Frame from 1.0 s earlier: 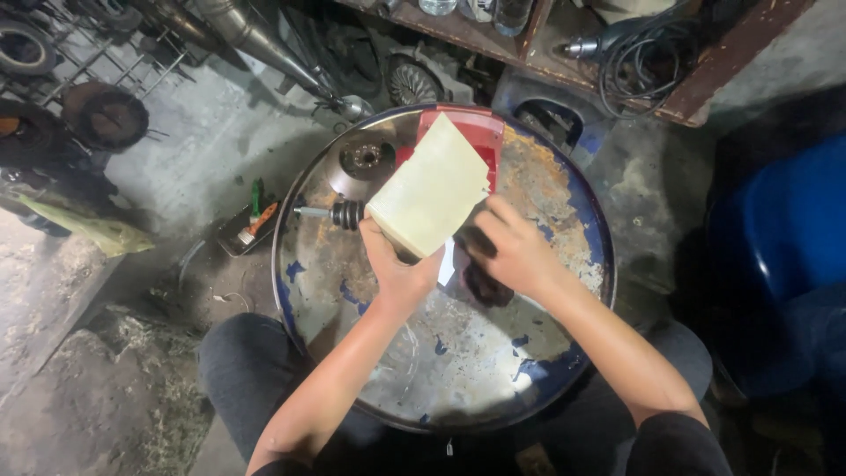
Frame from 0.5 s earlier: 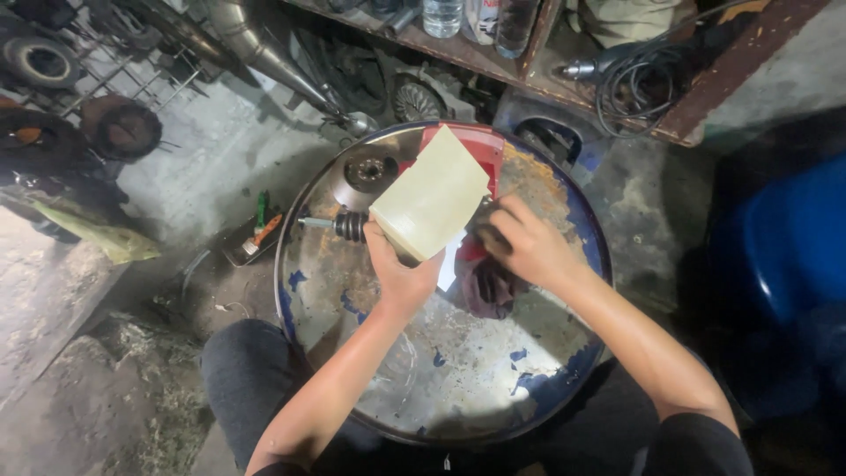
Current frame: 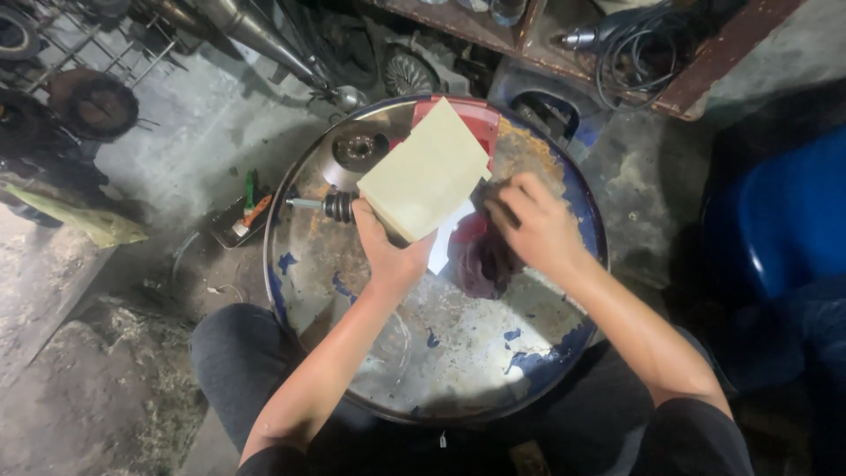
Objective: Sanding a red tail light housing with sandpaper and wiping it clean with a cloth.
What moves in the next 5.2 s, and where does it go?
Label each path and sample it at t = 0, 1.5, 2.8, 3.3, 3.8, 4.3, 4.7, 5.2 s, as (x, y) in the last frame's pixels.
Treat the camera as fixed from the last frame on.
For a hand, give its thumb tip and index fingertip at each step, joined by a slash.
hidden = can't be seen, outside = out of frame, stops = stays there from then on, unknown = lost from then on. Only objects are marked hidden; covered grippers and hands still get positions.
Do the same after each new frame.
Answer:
cream-faced tail light housing: (424, 172) (431, 156) (423, 162) (424, 163) (432, 167) (430, 164) (432, 167) (438, 169)
dark piece of sandpaper: (492, 202) (491, 192) (482, 197) (480, 209) (470, 223) (461, 231) (469, 228) (466, 236)
left hand: (439, 211)/(398, 208) (442, 199)/(398, 182) (438, 206)/(387, 186) (437, 206)/(391, 187) (440, 212)/(400, 193) (439, 208)/(397, 188) (440, 210)/(401, 189) (442, 213)/(405, 192)
right hand: (486, 200)/(496, 200) (489, 194)/(498, 194) (472, 190)/(482, 188) (466, 199)/(482, 195) (457, 216)/(475, 215) (453, 237)/(458, 216) (462, 231)/(470, 217) (459, 241)/(469, 226)

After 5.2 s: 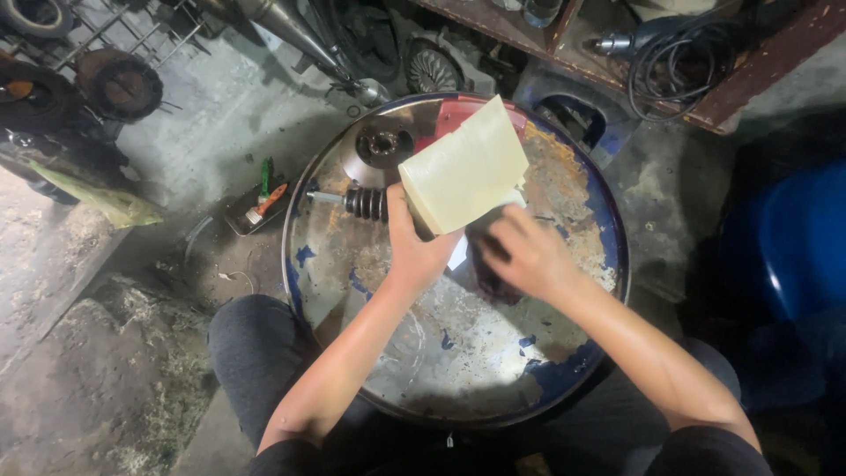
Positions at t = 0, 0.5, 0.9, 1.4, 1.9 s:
right hand: (477, 242)/(489, 227) (470, 248)/(483, 237) (465, 246)/(472, 240) (478, 243)/(480, 238) (483, 243)/(485, 234)

